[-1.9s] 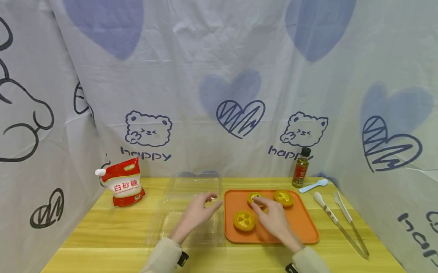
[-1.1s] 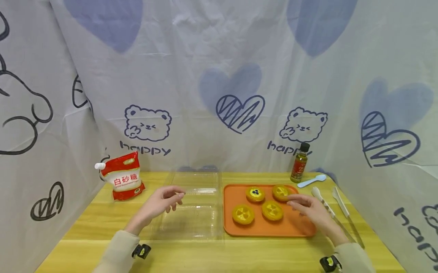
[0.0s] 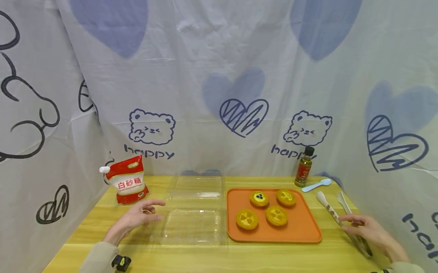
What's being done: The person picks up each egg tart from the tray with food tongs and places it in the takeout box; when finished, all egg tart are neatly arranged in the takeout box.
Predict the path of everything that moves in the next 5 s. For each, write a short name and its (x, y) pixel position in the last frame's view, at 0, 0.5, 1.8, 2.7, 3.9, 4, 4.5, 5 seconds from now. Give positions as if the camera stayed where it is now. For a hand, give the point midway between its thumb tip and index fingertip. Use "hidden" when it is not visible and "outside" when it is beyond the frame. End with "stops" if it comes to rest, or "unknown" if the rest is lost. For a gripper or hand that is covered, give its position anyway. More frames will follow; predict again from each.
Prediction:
metal tongs with white tips: (346, 220) (347, 222) (339, 211) (315, 201) (309, 208) (309, 208) (307, 205) (299, 201)
egg tart with yellow fruit: (286, 198) (286, 198) (286, 198) (286, 198) (284, 197) (284, 197) (281, 195) (273, 189)
right hand: (333, 218) (336, 217) (331, 212) (314, 203) (310, 208) (310, 208) (308, 205) (300, 202)

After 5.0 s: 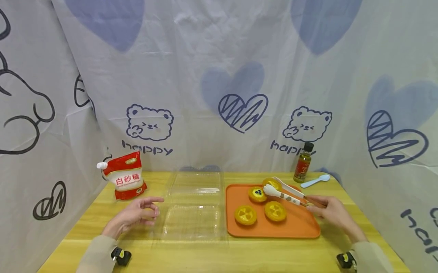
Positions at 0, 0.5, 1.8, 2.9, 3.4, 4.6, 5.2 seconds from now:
metal tongs with white tips: (298, 198) (281, 195) (249, 197) (222, 208) (215, 209) (204, 211) (206, 209)
egg tart with yellow fruit: (272, 186) (254, 185) (222, 186) (195, 202) (188, 204) (178, 210) (177, 209)
right hand: (299, 198) (283, 197) (253, 198) (227, 206) (221, 205) (209, 206) (212, 206)

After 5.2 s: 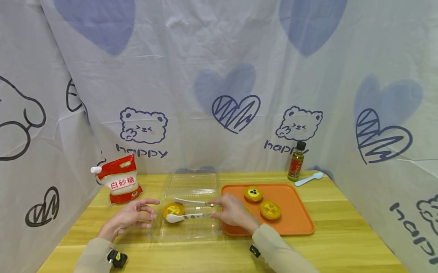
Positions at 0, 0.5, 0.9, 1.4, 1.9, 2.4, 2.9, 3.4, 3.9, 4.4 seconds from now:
metal tongs with white tips: (202, 210) (202, 210) (203, 209) (215, 205) (228, 203) (245, 199) (261, 199) (275, 202) (286, 202) (297, 205)
right hand: (208, 206) (207, 206) (209, 205) (220, 201) (233, 201) (249, 198) (264, 198) (277, 200) (288, 201) (298, 203)

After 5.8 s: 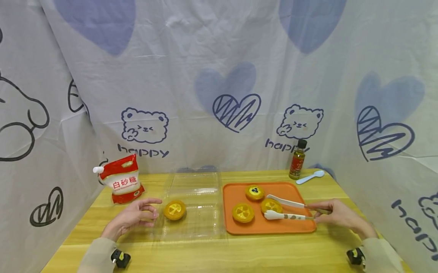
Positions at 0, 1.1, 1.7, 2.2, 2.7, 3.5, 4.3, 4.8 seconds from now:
metal tongs with white tips: (302, 212) (289, 202) (272, 200) (259, 201) (250, 200) (230, 210) (218, 215) (217, 216)
egg tart with yellow fruit: (272, 208) (258, 198) (242, 196) (230, 197) (221, 194) (201, 209) (190, 219) (189, 222)
right hand: (304, 209) (292, 200) (276, 198) (263, 199) (255, 199) (235, 207) (224, 210) (223, 210)

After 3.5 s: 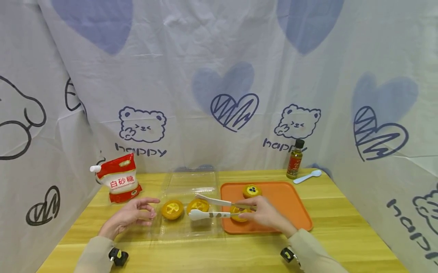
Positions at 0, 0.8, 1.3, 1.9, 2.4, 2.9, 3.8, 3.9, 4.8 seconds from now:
metal tongs with white tips: (227, 209) (215, 214) (214, 215) (218, 214) (213, 215) (211, 216) (209, 215) (210, 215) (226, 208)
egg tart with yellow fruit: (198, 208) (187, 218) (186, 221) (186, 223) (181, 225) (178, 225) stops
right hand: (233, 206) (221, 209) (221, 209) (225, 207) (222, 208) (220, 209) (217, 208) (218, 208) (232, 203)

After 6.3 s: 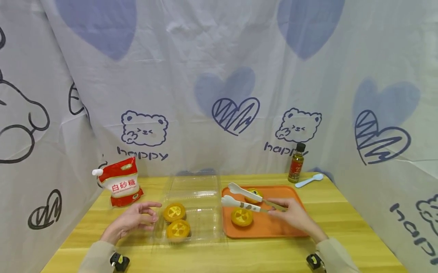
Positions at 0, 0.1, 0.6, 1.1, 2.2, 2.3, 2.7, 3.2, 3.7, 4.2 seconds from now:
metal tongs with white tips: (257, 203) (259, 203) (268, 203) (276, 202) (278, 203) (278, 203) (278, 202) (272, 199) (263, 199) (256, 199)
egg tart with blueberries: (254, 193) (254, 193) (254, 193) (254, 193) (254, 195) (254, 195) (253, 193) (246, 190) (236, 189) (228, 190)
right hand: (262, 202) (264, 202) (272, 202) (279, 201) (280, 201) (279, 201) (280, 201) (275, 198) (267, 197) (260, 198)

